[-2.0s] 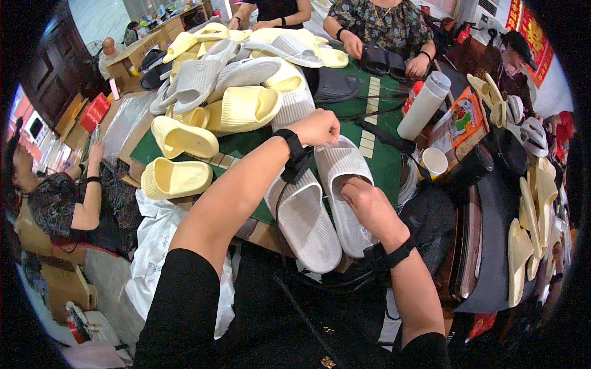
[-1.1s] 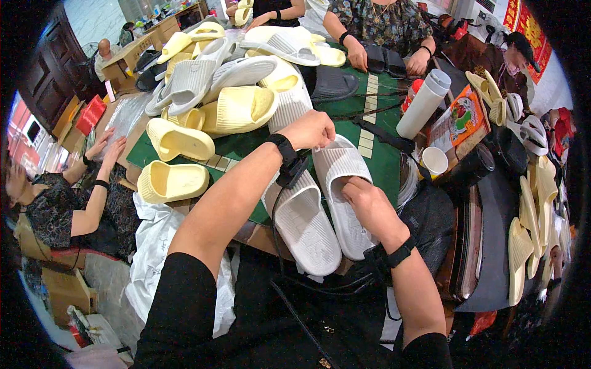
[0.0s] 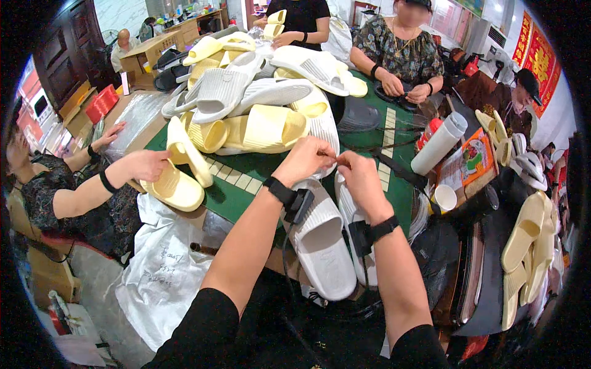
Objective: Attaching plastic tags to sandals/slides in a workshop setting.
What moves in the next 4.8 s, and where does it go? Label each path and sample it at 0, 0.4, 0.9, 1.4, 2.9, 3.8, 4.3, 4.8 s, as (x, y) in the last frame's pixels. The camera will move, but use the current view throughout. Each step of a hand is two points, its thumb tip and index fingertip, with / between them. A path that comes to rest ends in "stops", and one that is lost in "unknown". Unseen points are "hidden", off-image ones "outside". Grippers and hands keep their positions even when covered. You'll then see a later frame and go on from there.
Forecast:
left hand: (330, 164)/(331, 161) (332, 163)/(334, 161) (337, 169)/(337, 170) stops

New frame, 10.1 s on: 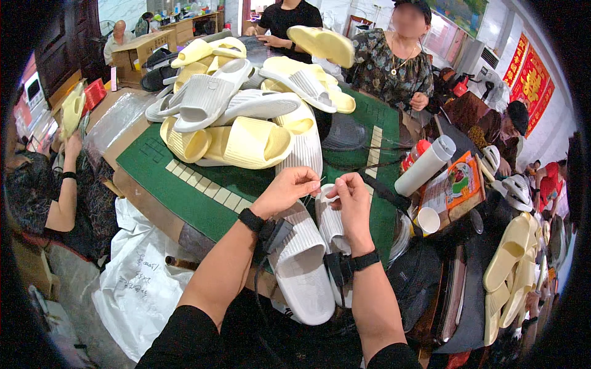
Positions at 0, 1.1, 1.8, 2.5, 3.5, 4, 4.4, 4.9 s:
light gray ribbed slide: hidden (309, 264) (320, 258) (182, 195) (177, 198) stops
light gray ribbed slide: (334, 235) (356, 249) (363, 244) (207, 149) (199, 156) stops
yellow ribbed slide: hidden hidden hidden hidden (524, 227) (549, 214) (570, 196) (444, 207)
yellow ribbed slide: hidden hidden hidden hidden hidden hidden (537, 235) (382, 241)
left hand: (319, 185)/(318, 187) (337, 241)/(339, 201) (351, 229)/(359, 204) (205, 158)/(188, 126) (295, 268)/(303, 251) (298, 270)/(305, 257) (298, 270)/(306, 257) (284, 252)/(275, 222)

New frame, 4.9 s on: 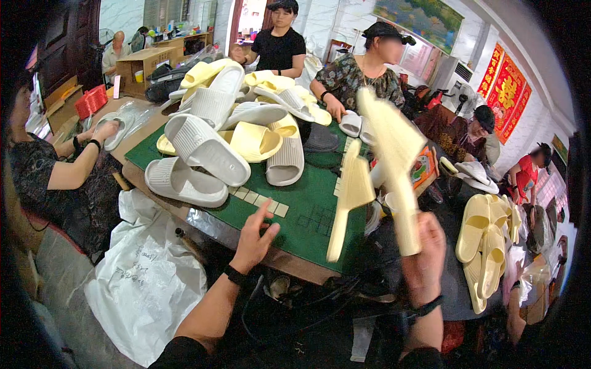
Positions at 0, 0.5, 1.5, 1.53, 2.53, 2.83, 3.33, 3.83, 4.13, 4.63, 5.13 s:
yellow ribbed slide: (393, 166) (266, 229) (256, 231) (253, 232) (284, 229) stops
yellow ribbed slide: (352, 196) (296, 218) (320, 224) stops
thin clear plastic tag loop: hidden hidden hidden hidden (359, 257) (369, 263) (370, 251) (368, 254) (347, 236) (320, 270) (340, 270)
left hand: (276, 226)/(269, 203) (240, 211)/(227, 193) (267, 225)/(264, 199) (265, 225)/(263, 200) (358, 275)/(362, 267) (355, 274)/(363, 286) (358, 270)/(363, 269) (342, 265)/(344, 275) (312, 243)/(313, 237) (295, 277)/(298, 270) (310, 297)/(306, 295)
right hand: (419, 224)/(413, 223) (292, 270)/(295, 269) (322, 262)/(325, 257) (322, 260)/(325, 255) (368, 242)/(368, 242) (381, 231)/(379, 233) (386, 226)/(384, 227) (403, 225)/(400, 228) (382, 223)/(382, 223) (341, 268)/(342, 243) (330, 304)/(332, 293)

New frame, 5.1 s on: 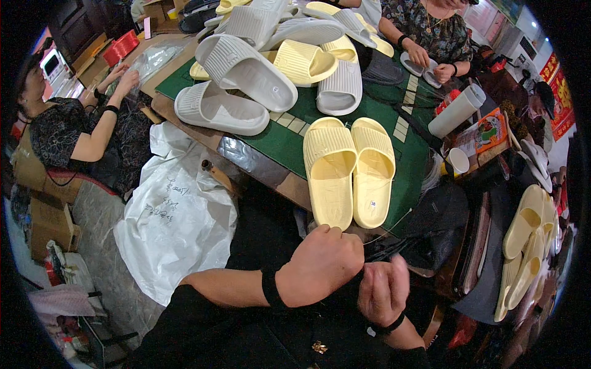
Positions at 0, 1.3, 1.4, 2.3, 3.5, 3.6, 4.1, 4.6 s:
thin clear plastic tag loop: (388, 230) (357, 225) (355, 224) (348, 184) (330, 121) (333, 121) (348, 126) (351, 111)
left hand: (347, 256)/(343, 253) (325, 234)/(328, 229) (323, 229)/(325, 226) (336, 190)/(338, 184) (327, 109)/(322, 106) (331, 107)/(328, 104) (337, 115)/(337, 111) (340, 100)/(339, 101)
right hand: (368, 272)/(374, 263) (379, 216)/(380, 208) (378, 215)/(378, 208) (357, 190)/(355, 182) (357, 181)/(358, 175) (356, 182)/(357, 176) (354, 185)/(356, 178) (368, 163)/(370, 149)

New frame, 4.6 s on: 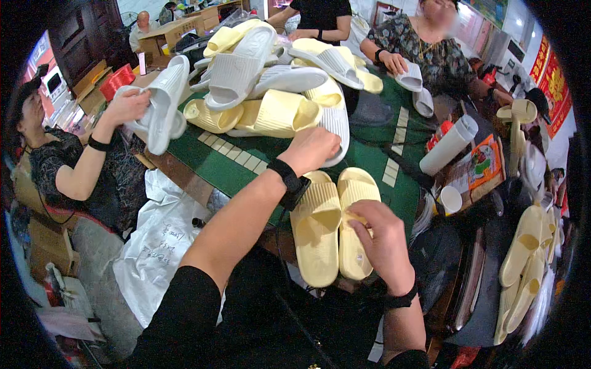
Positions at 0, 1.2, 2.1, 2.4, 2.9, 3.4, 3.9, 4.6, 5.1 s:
left hand: (330, 151)/(329, 152) (340, 166)/(342, 167) (340, 173)/(341, 177) (340, 175)/(342, 177) (331, 171)/(332, 174) (331, 167)/(332, 171) (331, 169)/(332, 173) (333, 167)/(333, 169) (335, 167)/(336, 166)
right hand: (355, 223)/(356, 210) (352, 163)/(357, 165) (349, 166)/(350, 168) (346, 165)/(349, 170) (339, 163)/(343, 165) stops

